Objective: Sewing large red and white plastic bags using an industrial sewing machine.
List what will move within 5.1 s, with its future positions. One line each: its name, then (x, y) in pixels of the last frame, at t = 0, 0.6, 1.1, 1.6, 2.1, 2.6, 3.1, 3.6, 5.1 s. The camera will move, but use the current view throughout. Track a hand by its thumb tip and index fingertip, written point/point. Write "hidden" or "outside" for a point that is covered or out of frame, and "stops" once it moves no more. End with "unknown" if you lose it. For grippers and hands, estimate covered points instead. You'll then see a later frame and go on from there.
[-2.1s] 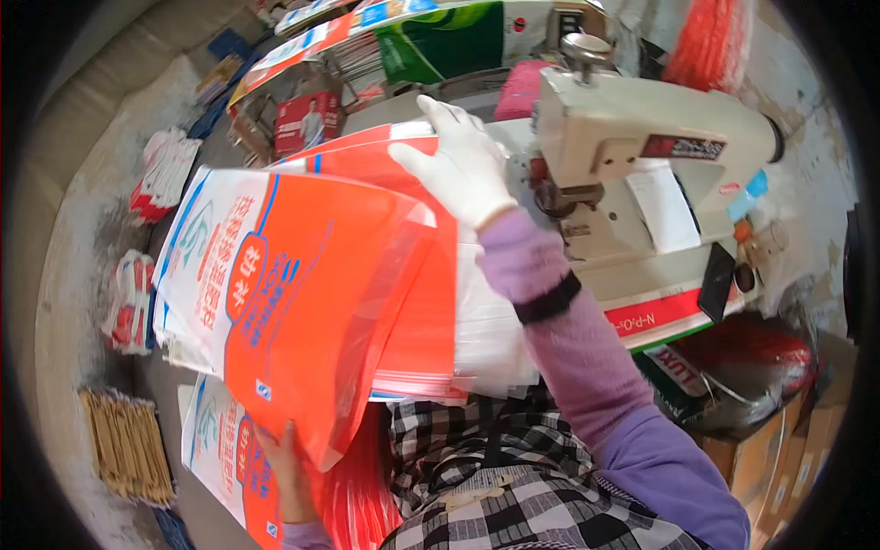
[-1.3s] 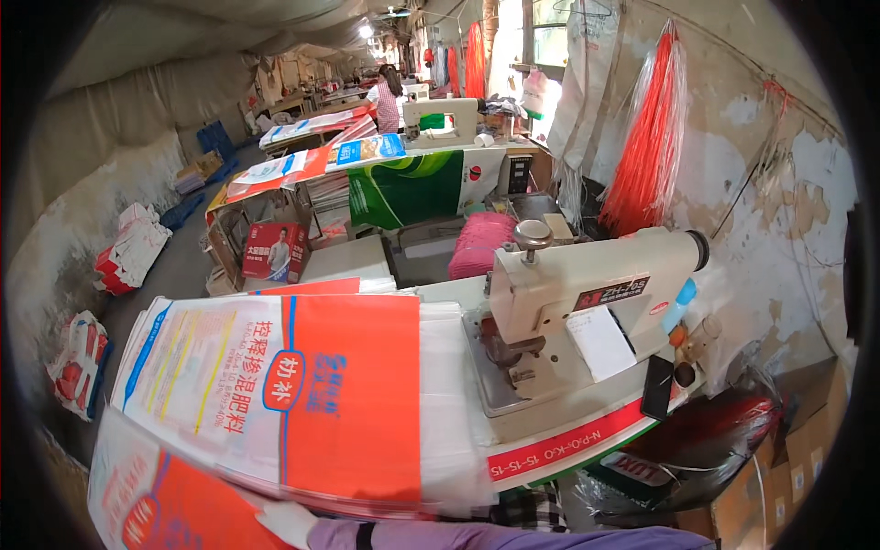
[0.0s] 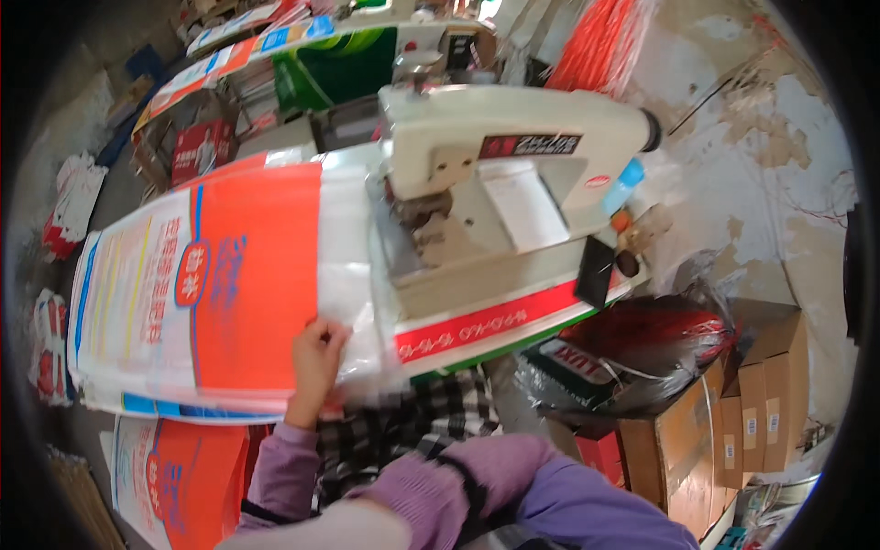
red and white plastic bag: (199, 282) (176, 308) (171, 304) (192, 301) (183, 322) (174, 344) (164, 335) (139, 360) (281, 274)
left hand: (349, 337)/(342, 339) (353, 362)/(339, 338) (275, 342)/(254, 345) (287, 322)/(281, 331) (247, 375)/(237, 373) (208, 487)/(209, 477) (213, 490)/(208, 485) (104, 213)/(109, 198) (334, 353)/(347, 357)
right hand: outside (358, 333)/(354, 338) (355, 337)/(362, 315) (294, 347)/(285, 340) (244, 400)/(255, 383) (311, 293)/(323, 262) (318, 262)/(322, 268) (285, 404)/(270, 382) (380, 316)/(373, 295)

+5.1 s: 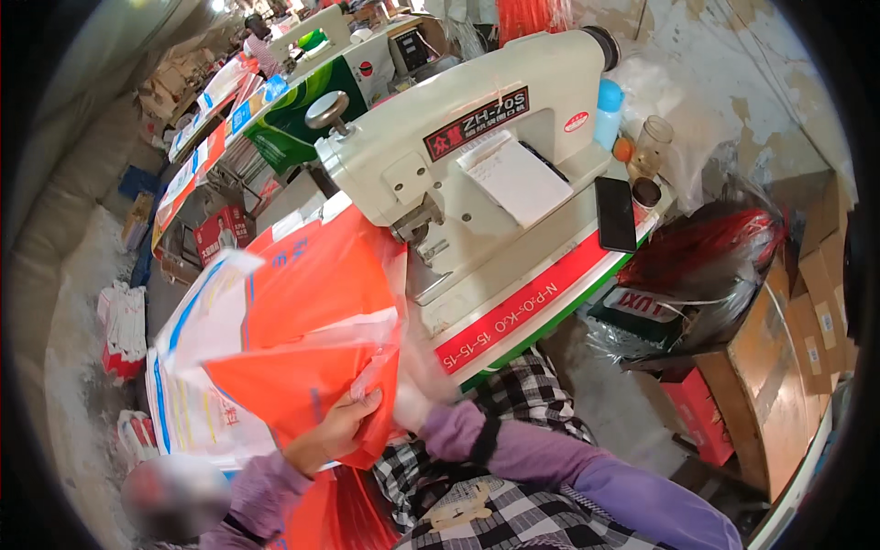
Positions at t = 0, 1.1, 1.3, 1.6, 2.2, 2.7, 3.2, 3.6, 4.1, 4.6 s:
red and white plastic bag: (303, 337) (338, 350) (317, 318) (327, 301) (364, 385) (300, 382) (304, 349) (290, 328) (282, 333) (281, 344)
left hand: (374, 387)/(389, 386) (340, 302)/(338, 303) (407, 398)/(408, 397) (420, 306)/(406, 293) (435, 337)/(428, 331) (475, 432)/(453, 427) (454, 428)/(454, 421) (344, 441)/(341, 423) (156, 341)/(151, 335) (276, 441)/(286, 405)
right hand: (406, 340)/(394, 322) (447, 369)/(439, 323) (416, 300)/(414, 268) (421, 352)/(419, 324) (442, 393)/(430, 381) (477, 390)/(464, 384) (443, 359)/(443, 314) (423, 302)/(415, 261) (417, 323)/(418, 289) (417, 458)/(414, 452)

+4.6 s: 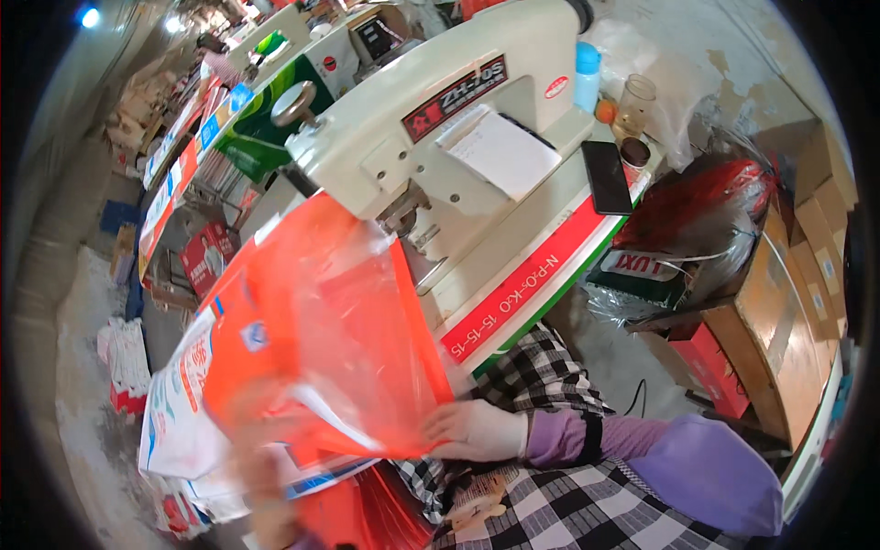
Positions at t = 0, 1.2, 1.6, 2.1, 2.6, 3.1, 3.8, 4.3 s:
red and white plastic bag: (282, 357) (256, 312) (236, 412) (209, 545) outside outside stops
red and white plastic bag: (333, 431) (333, 431) (333, 431) (333, 431) (333, 431) (248, 473) (247, 398) (241, 398)
left hand: (291, 462)/(296, 423) (279, 434)/(273, 404) (264, 507)/(256, 500) outside outside (392, 425)/(364, 415) (378, 395)/(373, 392) (329, 401)/(315, 411)
right hand: (437, 454)/(433, 448) (393, 380)/(390, 375) (299, 408)/(297, 391) (277, 373)/(271, 377) (353, 449)/(349, 444) (413, 383)/(399, 375) (388, 348)/(393, 353) (397, 369)/(406, 363)

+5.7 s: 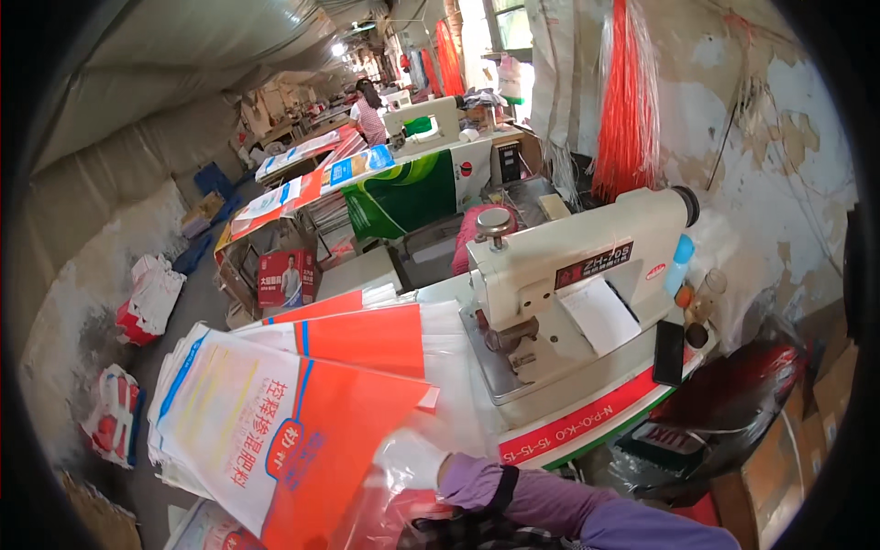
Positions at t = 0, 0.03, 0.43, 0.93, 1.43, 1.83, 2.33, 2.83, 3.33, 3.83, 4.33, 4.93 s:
red and white plastic bag: (289, 440) (286, 444) (291, 439) (289, 450) (340, 410) (400, 426) (397, 385) (359, 402) (387, 397) (410, 403) (376, 408) (372, 410)
left hand: outside outside outside/(311, 549) outside (332, 317)/(344, 307) (460, 346)/(474, 342) (491, 431)/(487, 426) (451, 479)/(452, 473) (470, 510)/(468, 507) (481, 546)/(484, 531) outside/(492, 545) (461, 476)/(460, 464)
right hand: (391, 415)/(396, 407) (394, 413)/(399, 402) (432, 398)/(434, 357) (423, 383)/(421, 374) (455, 476)/(452, 457) (542, 487)/(543, 465) (516, 452)/(521, 431) (496, 428)/(483, 408) (498, 511)/(498, 480) (505, 485)/(527, 444) (493, 392)/(501, 367) (507, 486)/(504, 484)

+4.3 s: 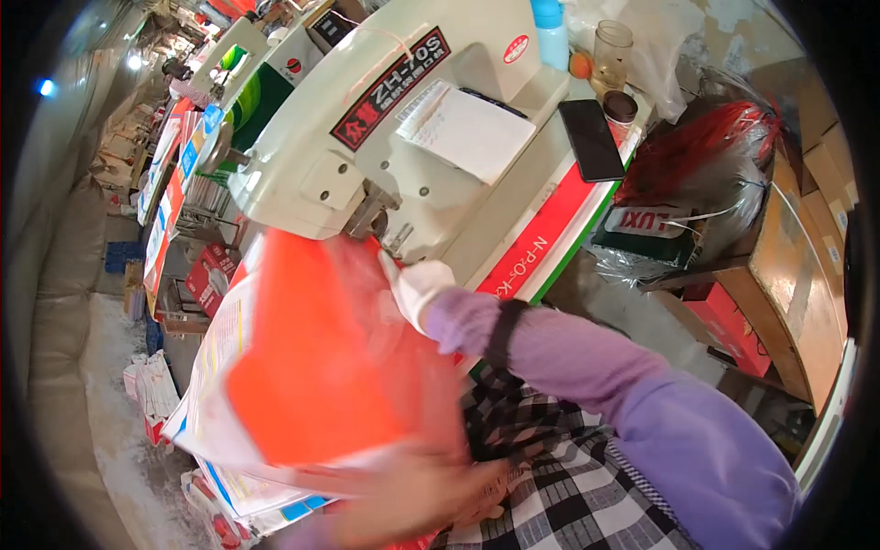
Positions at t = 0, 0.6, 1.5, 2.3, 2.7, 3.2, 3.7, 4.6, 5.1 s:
red and white plastic bag: (309, 371) (306, 380) (316, 370) (277, 375) (260, 376) (233, 344) (247, 413) (290, 393) (300, 399)
left hand: (467, 500)/(473, 474) (410, 405)/(403, 391) (376, 422)/(382, 406) outside (219, 328)/(204, 290) (108, 370)/(118, 387) (208, 417)/(196, 401) (408, 317)/(378, 261) (388, 332)/(380, 300)
right hand: (397, 288)/(392, 254) (465, 388)/(466, 381) (453, 361)/(430, 310) (401, 371)/(413, 363) (421, 412)/(408, 381) (396, 411)/(382, 392) (470, 430)/(463, 420) (468, 444)/(493, 439) (484, 433)/(495, 430)

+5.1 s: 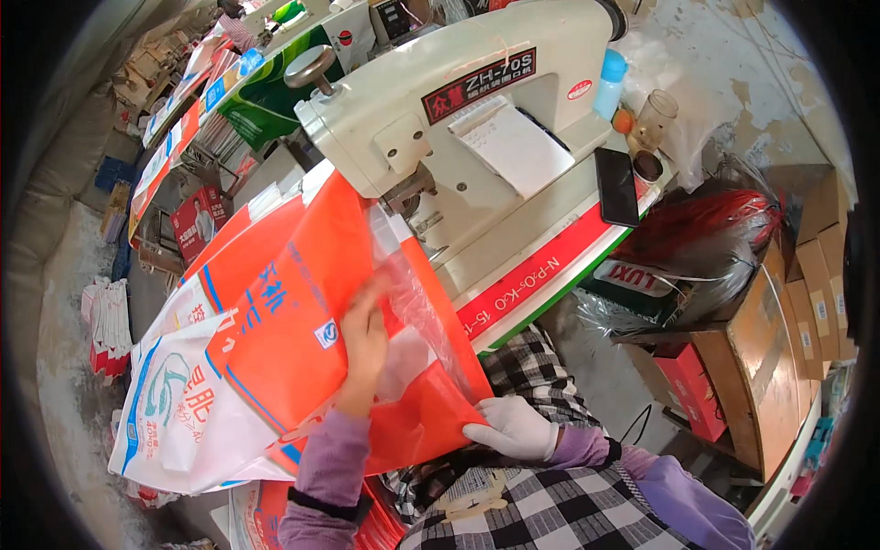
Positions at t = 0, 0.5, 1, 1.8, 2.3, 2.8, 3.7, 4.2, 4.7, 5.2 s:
red and white plastic bag: (282, 357) (287, 352) (235, 311) (223, 409) (225, 416) (231, 419) (253, 446) (245, 445) (219, 547) (293, 541)
left hand: (388, 312)/(388, 278) (357, 456)/(342, 417) (213, 426)/(211, 397) (270, 320)/(245, 313) (268, 313)/(244, 306) (270, 316)/(245, 307) outside (351, 540)/(363, 521) outside outside
right hand: (468, 431)/(474, 432) (477, 389)/(483, 391) (313, 414)/(291, 392) (377, 365)/(352, 362) (381, 362)/(363, 348) (376, 392)/(345, 367) (358, 423)/(348, 433) (333, 300)/(315, 274) (267, 431)/(259, 431) (353, 457)/(332, 459)

